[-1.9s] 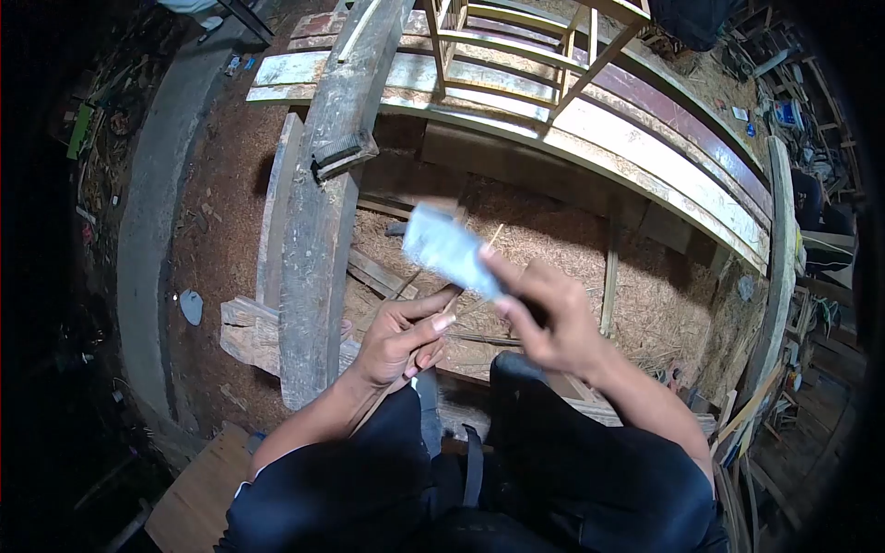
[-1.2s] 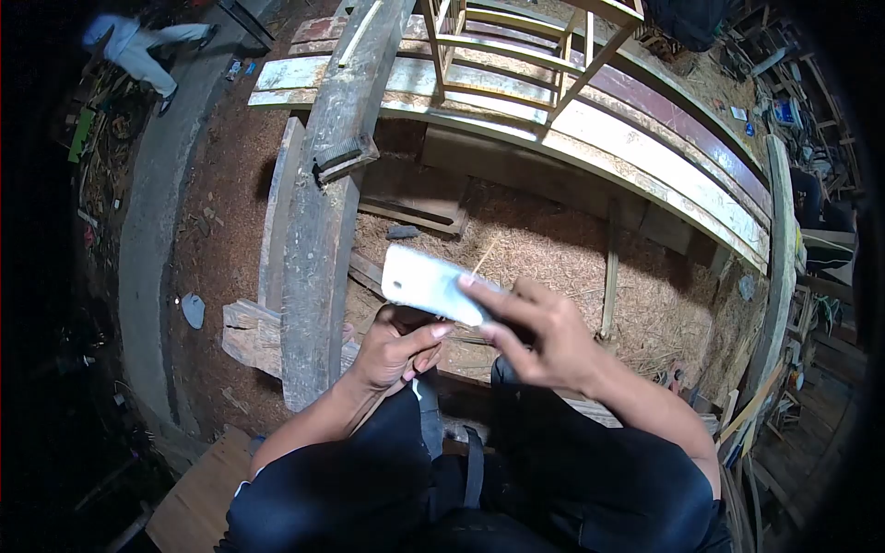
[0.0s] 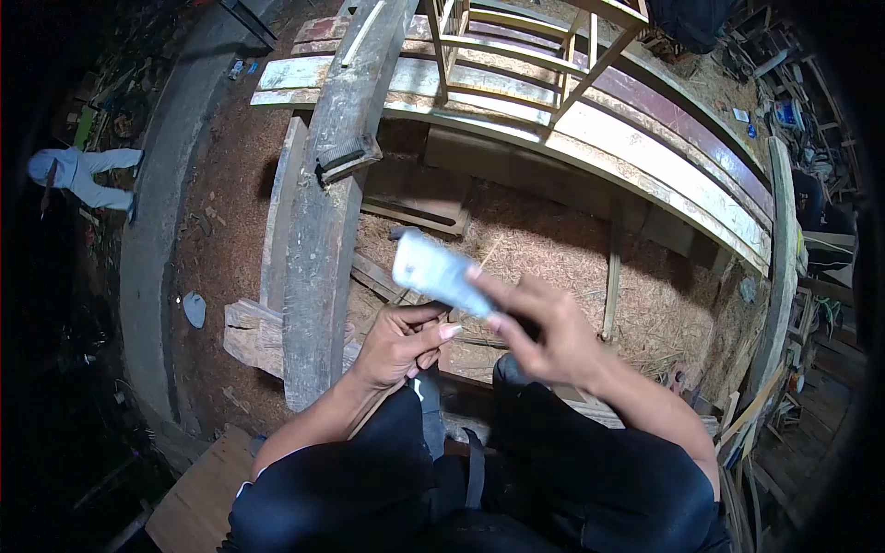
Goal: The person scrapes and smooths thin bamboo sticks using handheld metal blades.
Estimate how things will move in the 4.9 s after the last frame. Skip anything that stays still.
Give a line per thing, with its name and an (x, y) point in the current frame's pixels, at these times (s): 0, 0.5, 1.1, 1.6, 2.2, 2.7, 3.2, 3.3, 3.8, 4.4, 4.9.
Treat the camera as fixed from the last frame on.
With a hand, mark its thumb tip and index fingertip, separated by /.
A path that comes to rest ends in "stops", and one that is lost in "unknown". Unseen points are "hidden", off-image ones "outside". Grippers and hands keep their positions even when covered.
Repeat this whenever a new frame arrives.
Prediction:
metal cleaver: (459, 283) (465, 275) (441, 313) (447, 302) (473, 266) (579, 214) (609, 220) (602, 218) (492, 241) (461, 272) (461, 269)
thin bamboo stick: (444, 324) (445, 318) (422, 346) (426, 337) (441, 309) (463, 315) (470, 325) (465, 316) (452, 307) (444, 306) (442, 306)
left hand: (450, 332)/(459, 305) (446, 324)/(458, 314) (434, 317)/(458, 291) (429, 316)/(448, 319) (434, 312)/(456, 279) (452, 331)/(472, 299) (461, 331)/(475, 314) (458, 323)/(474, 310) (445, 312)/(461, 295) (441, 314)/(456, 311) (441, 317)/(454, 295)
right hand: (495, 322)/(478, 272) (499, 315)/(483, 267) (479, 346)/(457, 303) (484, 339)/(466, 293) (505, 298)/(493, 252) (545, 231)/(534, 249) (570, 221)/(551, 235) (570, 224)/(551, 222) (509, 292)/(506, 243) (494, 312)/(481, 269) (489, 314)/(481, 270)

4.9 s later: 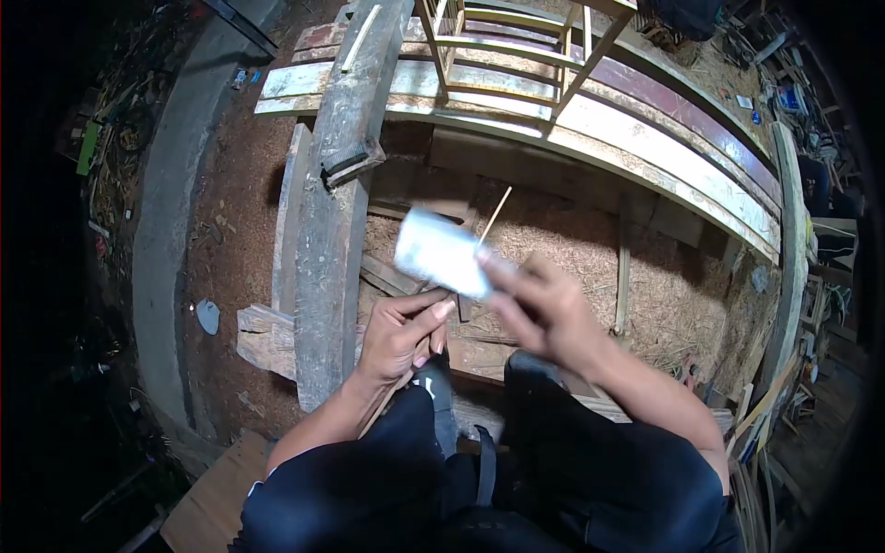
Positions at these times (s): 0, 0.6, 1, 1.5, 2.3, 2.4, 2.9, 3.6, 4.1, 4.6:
metal cleaver: (463, 265) (489, 232) (445, 303) (454, 283) (437, 318) (458, 275) (447, 311) (489, 238) (445, 300) (472, 253)
thin bamboo stick: (447, 303) (450, 302) (469, 278) (443, 319) (463, 281) (443, 307) (465, 283) (450, 311) (456, 272) (444, 299)
left hand: (446, 314)/(458, 292) (442, 307)/(453, 302) (436, 311)/(455, 303) (441, 313)/(454, 289) (428, 311)/(454, 294) (441, 313)/(462, 290) (435, 323)/(447, 315) (441, 318)/(461, 289) (434, 315)/(444, 277) (443, 314)/(457, 287)
right hand: (493, 309)/(483, 266) (501, 290)/(496, 244) (487, 335)/(466, 297) (494, 320)/(478, 280) (478, 351)/(457, 312) (492, 314)/(477, 269) (487, 338)/(466, 300) (515, 275)/(509, 225) (482, 338)/(457, 290) (499, 295)/(486, 247)

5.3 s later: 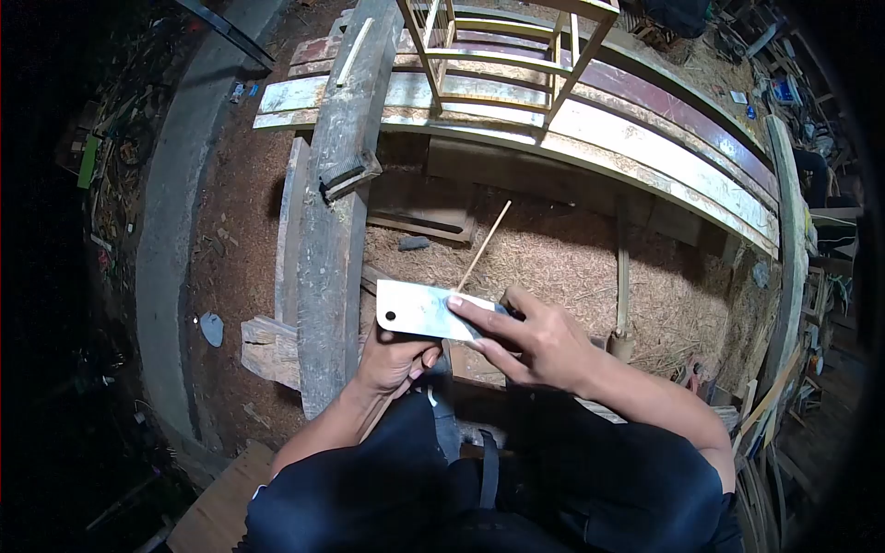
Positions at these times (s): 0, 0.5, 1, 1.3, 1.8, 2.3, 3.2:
metal cleaver: (445, 314) (463, 275) (484, 247) (473, 260) (495, 237) (466, 264) (446, 306)
thin bamboo stick: (460, 286) (440, 314) (441, 314) (440, 311) (441, 312) (439, 310) (451, 279)
right hand: (483, 345)/(458, 306) (498, 314)/(480, 272) (500, 299)/(487, 257) (499, 300)/(490, 252) (506, 291)/(498, 242) (490, 303)/(481, 256) (481, 338)/(457, 296)

